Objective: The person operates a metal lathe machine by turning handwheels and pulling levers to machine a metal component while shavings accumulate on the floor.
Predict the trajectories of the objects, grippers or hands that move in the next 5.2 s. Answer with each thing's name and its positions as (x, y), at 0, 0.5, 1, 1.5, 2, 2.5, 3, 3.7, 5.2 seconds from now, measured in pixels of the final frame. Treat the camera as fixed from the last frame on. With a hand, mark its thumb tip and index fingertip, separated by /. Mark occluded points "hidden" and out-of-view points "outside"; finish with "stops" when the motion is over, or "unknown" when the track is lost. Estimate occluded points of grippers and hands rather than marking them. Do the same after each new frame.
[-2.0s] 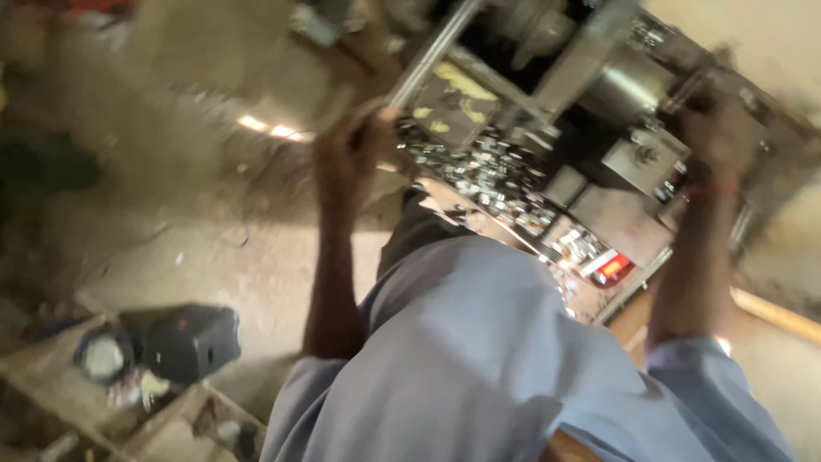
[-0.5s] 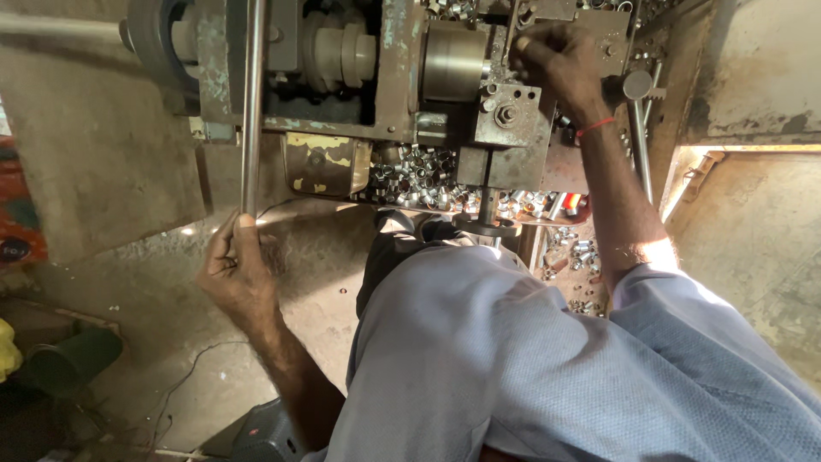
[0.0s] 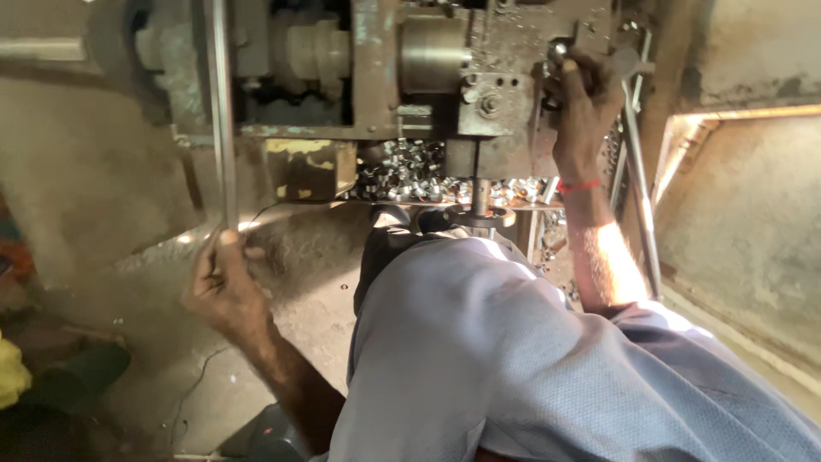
long steel lever with red thread tied on: (221, 90) (214, 65) (216, 56) (221, 62) (233, 70) (229, 81) (227, 72) (207, 74) (199, 72)
left hand: (228, 238)/(231, 231) (227, 228)/(235, 225) (226, 214)/(236, 211) (228, 211)/(234, 206) (241, 205)/(234, 190) (240, 199)/(232, 188) (233, 227)/(228, 217) (221, 230)/(231, 229) (211, 229)/(223, 227)
right hand: (569, 63)/(570, 53) (550, 85)/(554, 70) (515, 44)/(549, 21) (535, 42)/(551, 39) (528, 57)/(546, 46) (516, 47)/(528, 40) (567, 44)/(582, 45) (589, 65)/(564, 75) (560, 140)/(555, 140)

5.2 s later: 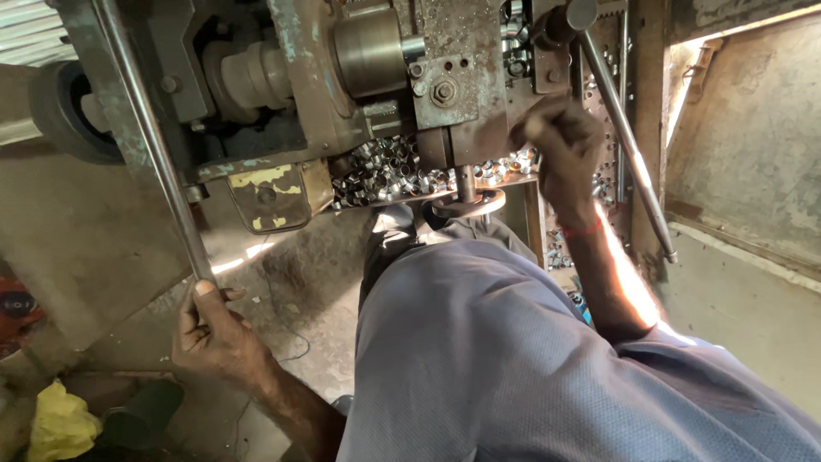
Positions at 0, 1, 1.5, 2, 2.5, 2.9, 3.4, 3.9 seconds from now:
long steel lever with red thread tied on: (151, 135) (174, 146) (183, 139) (191, 132) (195, 135) (188, 130) (163, 122) (145, 155)
left hand: (201, 284)/(214, 279) (208, 283)/(203, 271) (233, 277)/(239, 268) (273, 286)/(242, 253) (270, 293)/(235, 253) (255, 293)/(223, 255) (168, 285)/(165, 258) (53, 359)/(98, 324)
right hand: (530, 122)/(526, 122) outside outside outside/(267, 420) (456, 265)/(460, 264) (474, 261)/(490, 257) (476, 189)/(483, 187) (437, 199)/(445, 190)

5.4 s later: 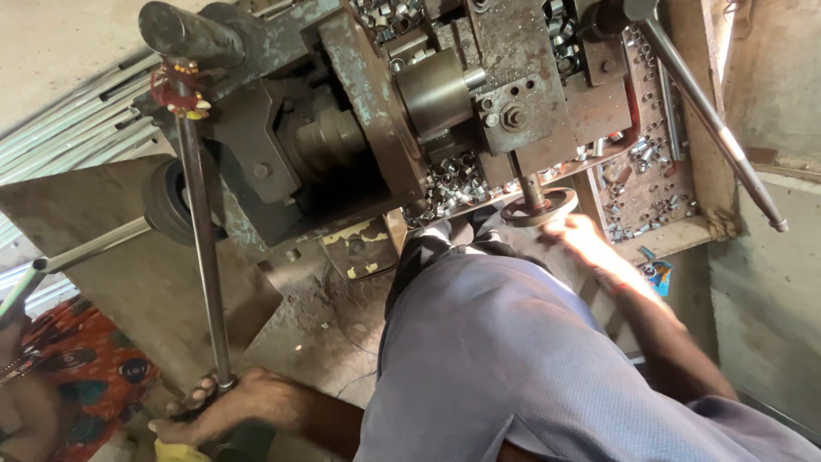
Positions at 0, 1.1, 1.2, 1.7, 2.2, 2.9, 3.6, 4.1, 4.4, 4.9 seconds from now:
left hand: (151, 427)/(181, 409) (151, 429)/(179, 414) (151, 430)/(178, 415) (149, 435)/(174, 417) (149, 435)/(175, 416) (146, 437)/(168, 418) (174, 428)/(197, 410) (148, 428)/(171, 417) stops
right hand: (546, 227)/(539, 231) (567, 207)/(554, 229) (587, 195)/(567, 228) (599, 191)/(570, 227) (602, 188)/(574, 225) (529, 225)/(530, 241) (542, 214)/(535, 202) (554, 214)/(540, 213) (517, 235)/(518, 245) (593, 191)/(577, 227)

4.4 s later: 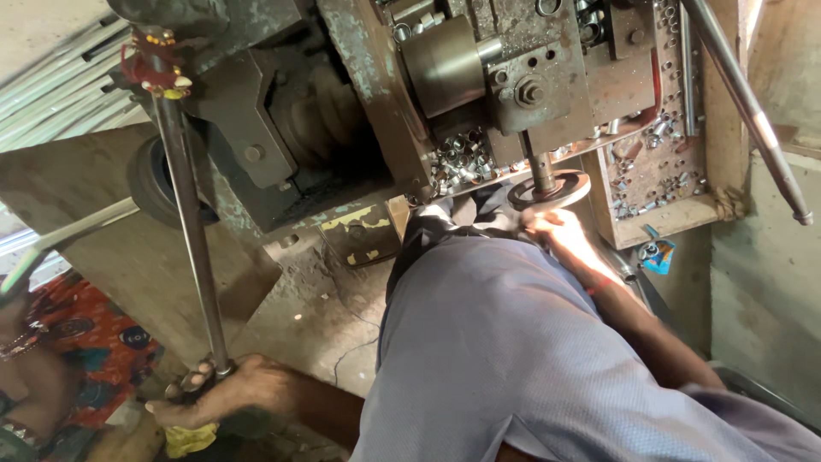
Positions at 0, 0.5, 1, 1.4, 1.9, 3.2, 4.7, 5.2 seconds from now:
right hand: (521, 217)/(522, 226) (604, 174)/(584, 210) (534, 209)/(532, 217) (548, 208)/(536, 212) (521, 206)/(512, 200) (587, 179)/(575, 204) (531, 210)/(525, 210) (602, 162)/(577, 203)

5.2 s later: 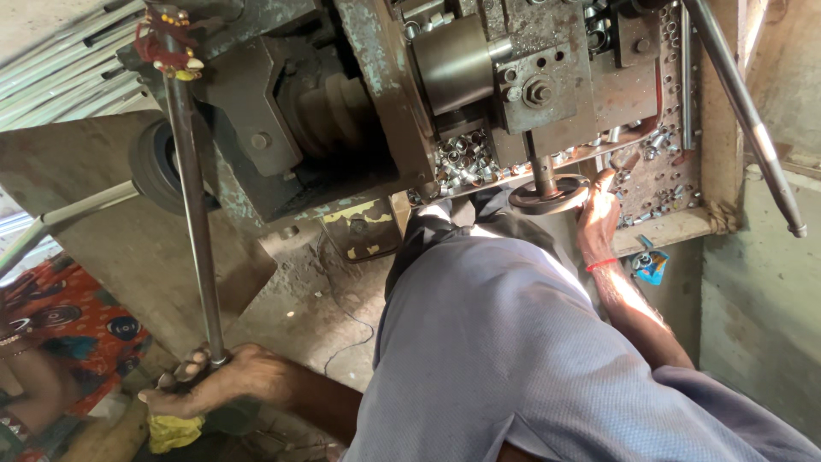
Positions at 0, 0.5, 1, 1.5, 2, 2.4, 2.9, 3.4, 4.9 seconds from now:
left hand: (142, 398)/(165, 379) (140, 398)/(165, 381) (164, 400)/(186, 378) (139, 394)/(163, 383) stops
right hand: (602, 168)/(576, 208) (522, 205)/(525, 201) (538, 197)/(530, 191) (554, 202)/(543, 195) (615, 174)/(580, 208) (608, 175)/(583, 216) (558, 199)/(549, 201) (521, 206)/(519, 199) (515, 219)/(519, 226)

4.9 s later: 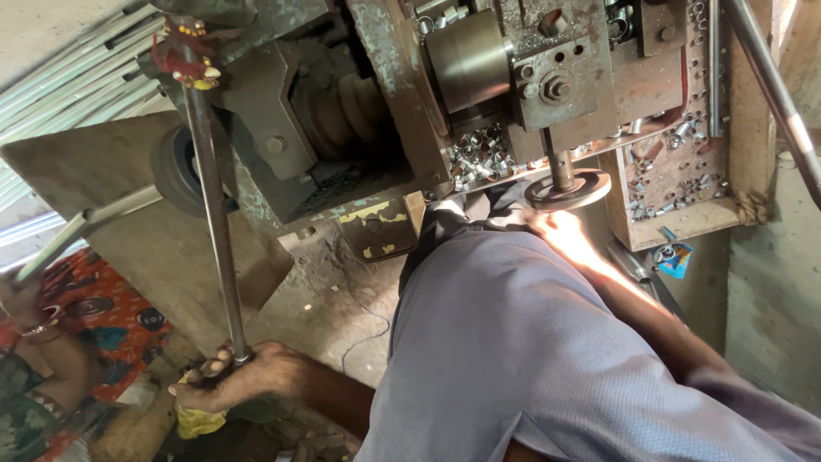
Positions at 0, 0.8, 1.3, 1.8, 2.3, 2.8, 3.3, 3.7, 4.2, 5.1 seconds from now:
left hand: (171, 388)/(194, 374) (173, 391)/(196, 376) (165, 387)/(191, 375) (168, 389)/(196, 375) (169, 389)/(194, 374) (186, 392)/(204, 371) (169, 389)/(190, 375) (170, 389)/(196, 374) (171, 390)/(196, 375) (192, 392)/(210, 374)
right hand: (532, 214)/(536, 221) (536, 205)/(528, 193) (549, 208)/(547, 211) (616, 170)/(594, 204) (535, 210)/(533, 214) (553, 208)/(544, 206) (580, 193)/(567, 193) (594, 187)/(582, 213) (638, 166)/(610, 201) (559, 192)/(550, 187)

